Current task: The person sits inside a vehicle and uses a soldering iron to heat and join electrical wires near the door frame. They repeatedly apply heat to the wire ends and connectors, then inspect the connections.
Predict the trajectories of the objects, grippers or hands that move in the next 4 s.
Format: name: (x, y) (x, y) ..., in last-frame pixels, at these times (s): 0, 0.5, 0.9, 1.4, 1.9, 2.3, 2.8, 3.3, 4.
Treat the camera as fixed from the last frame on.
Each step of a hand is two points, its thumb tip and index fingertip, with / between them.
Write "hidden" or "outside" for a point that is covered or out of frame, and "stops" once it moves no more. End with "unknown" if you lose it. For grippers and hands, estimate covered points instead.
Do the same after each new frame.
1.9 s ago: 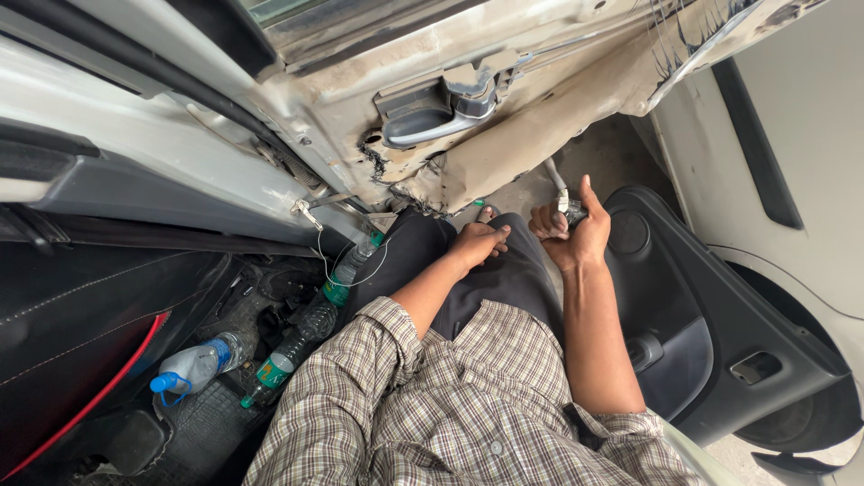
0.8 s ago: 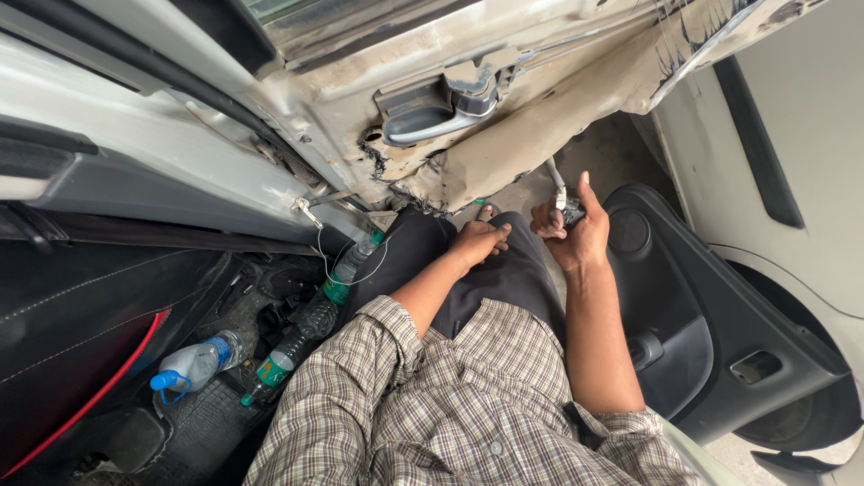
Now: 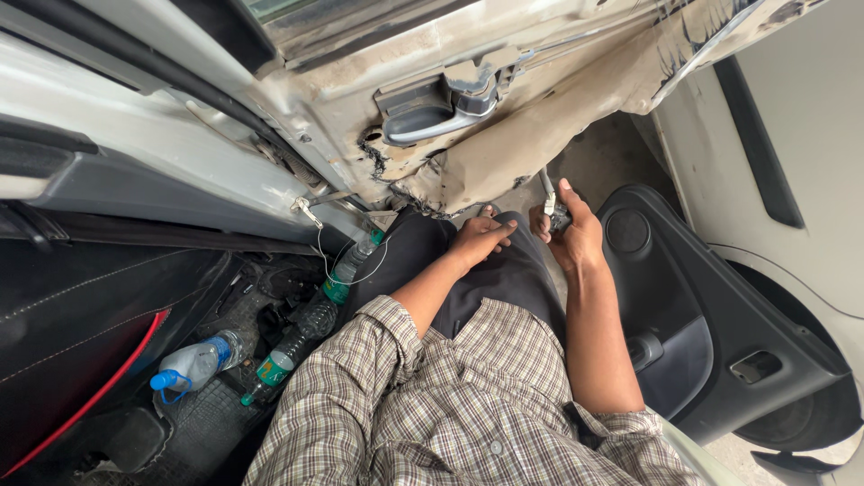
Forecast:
beige plastic door liner sheet: (547, 127) (548, 109) (549, 109) (541, 112) (545, 118) (546, 121) (552, 120) (548, 129) (549, 129)
left hand: (514, 225)/(504, 244) (481, 199)/(469, 172) (500, 208)/(482, 167) (483, 205)/(481, 188) (482, 203)/(482, 185) (483, 205)/(479, 183) (487, 205)/(481, 183) (503, 208)/(497, 182) (520, 229)/(521, 203)
right hand: (570, 178)/(549, 219) (582, 174)/(556, 216) (580, 175)/(536, 211) (591, 175)/(560, 218) (563, 189)/(555, 219) (572, 190)/(561, 217) (557, 182)/(543, 215) (565, 174)/(537, 215) (583, 184)/(498, 183)

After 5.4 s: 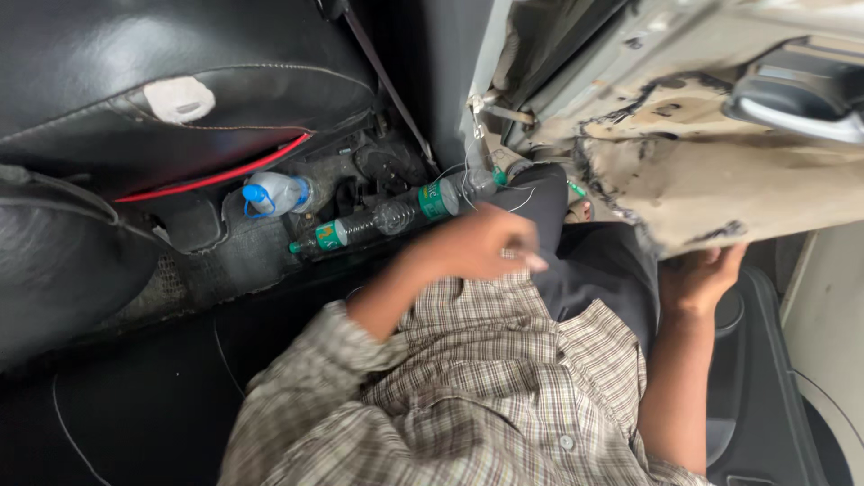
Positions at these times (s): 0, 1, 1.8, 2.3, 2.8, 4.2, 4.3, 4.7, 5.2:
black window switch with white connector and grey cable: hidden (671, 245) (701, 274) (736, 317) (713, 306) (652, 256) (652, 256) (651, 257) (654, 267)
pen-shaped test light probe with wire: hidden hidden (573, 359) (745, 307) (683, 259) (754, 314) (751, 312) (737, 305) (756, 290)
left hand: (524, 264)/(511, 250) (366, 266)/(342, 233) (577, 374)/(581, 338) (746, 347)/(744, 312) (689, 286)/(690, 265) (656, 268)/(680, 271) (658, 269)/(681, 271) (659, 267)/(680, 270) (660, 284)/(679, 276)
right hand: (753, 234)/(701, 200) (744, 221)/(678, 214) (808, 260)/(725, 229) (774, 323)/(734, 300) (742, 280)/(710, 281) (730, 299)/(720, 289) (726, 296)/(716, 288) (712, 289)/(705, 282) (722, 273)/(742, 280)

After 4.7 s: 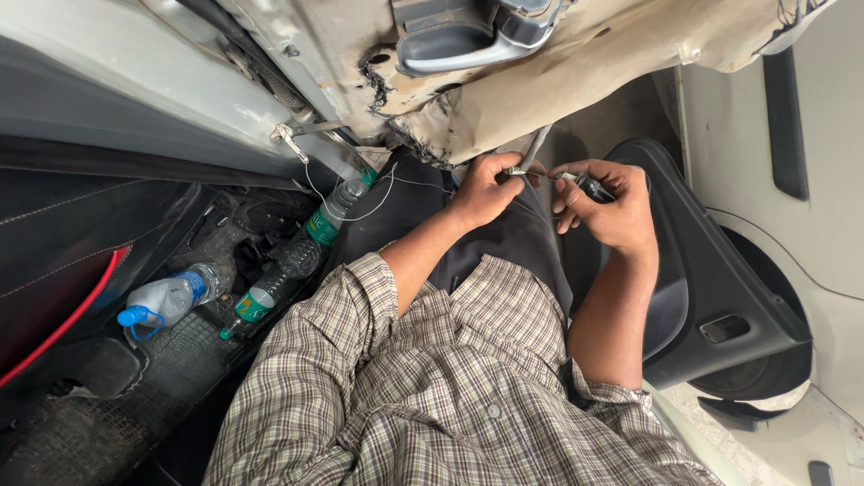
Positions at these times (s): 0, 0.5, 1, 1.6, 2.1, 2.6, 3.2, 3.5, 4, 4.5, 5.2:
black window switch with white connector and grey cable: (509, 174) (516, 182) (521, 192) stops
pen-shaped test light probe with wire: (589, 185) (593, 165) (594, 157) (595, 154) (593, 155) (591, 153) (591, 155) (591, 155) (590, 153) (594, 156) (586, 155)
left hand: (520, 180)/(540, 173) (528, 196)/(541, 179) (534, 208)/(543, 173) stops
right hand: (560, 182)/(555, 178) (558, 165)/(579, 161) (558, 165)/(572, 159) (553, 169)/(555, 169) (552, 174)/(558, 170) (550, 172)/(554, 169) (552, 174)/(558, 173) (550, 173)/(556, 171) (551, 172)/(554, 171) (552, 170)/(558, 170) (544, 174)/(550, 174)

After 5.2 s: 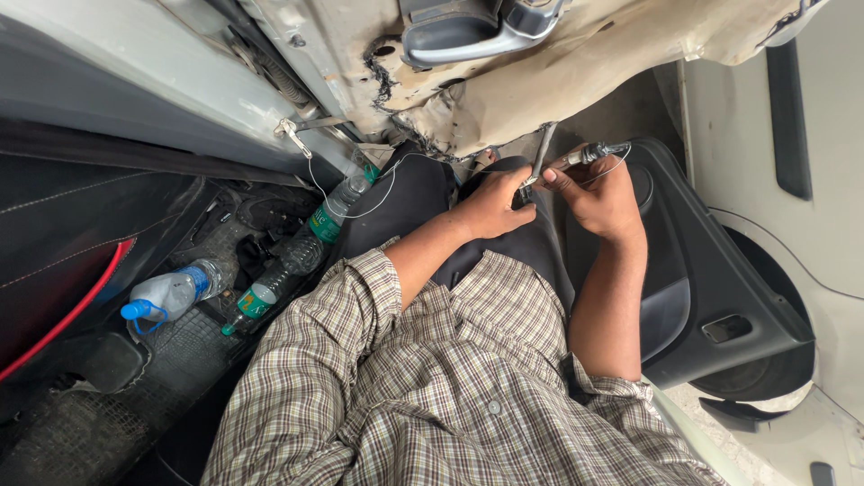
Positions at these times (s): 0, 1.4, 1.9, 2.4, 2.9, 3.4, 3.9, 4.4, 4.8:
black window switch with white connector and grey cable: (522, 192) (519, 195) (519, 194) (521, 196) (520, 199) (518, 195) (507, 176) stops
left hand: (534, 208)/(534, 182) (528, 211)/(540, 179) (530, 205)/(529, 189) (528, 206)/(538, 184) (530, 214)/(536, 184) (533, 212)/(531, 182) (514, 192)/(515, 163) (507, 181)/(523, 166) (506, 183)/(523, 165)

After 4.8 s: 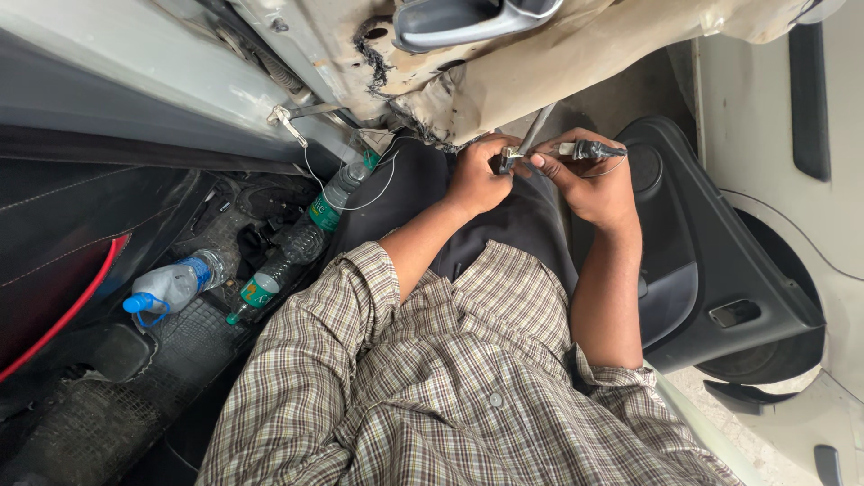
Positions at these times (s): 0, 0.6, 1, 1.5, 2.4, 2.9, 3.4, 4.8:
black window switch with white connector and grey cable: (505, 161) (510, 163) (511, 161) (511, 160) (516, 165) stops
left hand: (508, 171)/(526, 152) (510, 179)/(531, 158) (510, 176)/(529, 154) (509, 177)/(532, 150) (529, 185)/(533, 154) (533, 184)/(536, 158) (521, 183)/(534, 148) (537, 189)/(536, 160)

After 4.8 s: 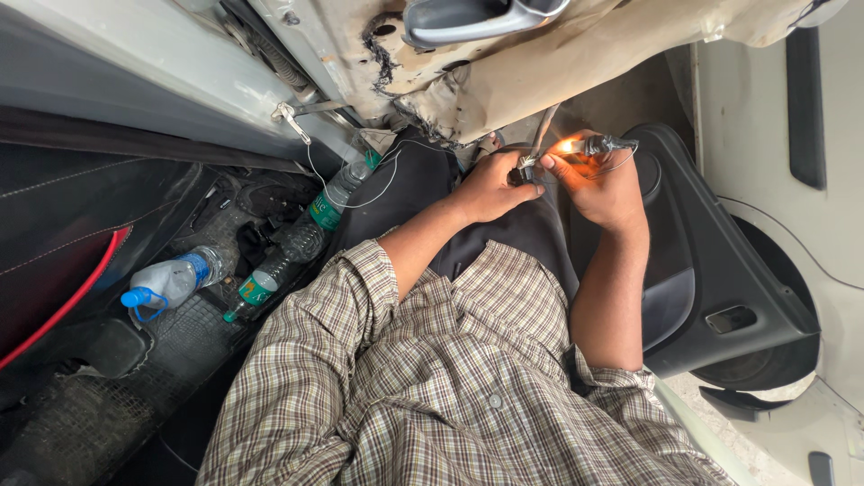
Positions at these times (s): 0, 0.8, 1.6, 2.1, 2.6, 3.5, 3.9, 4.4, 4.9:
left hand: (539, 191)/(538, 162) (537, 189)/(534, 164) (535, 195)/(523, 173) (534, 193)/(524, 176) (530, 192)/(524, 169) (527, 195)/(524, 176) (531, 196)/(524, 175) (533, 190)/(536, 163) (531, 179)/(533, 163)
right hand: (544, 159)/(553, 157) (544, 159)/(551, 154) (540, 163)/(549, 163) (540, 164)/(550, 164) (542, 164)/(551, 164) (544, 164)/(551, 164) (544, 164)/(551, 163) (556, 157)/(553, 155) (564, 152)/(562, 148)

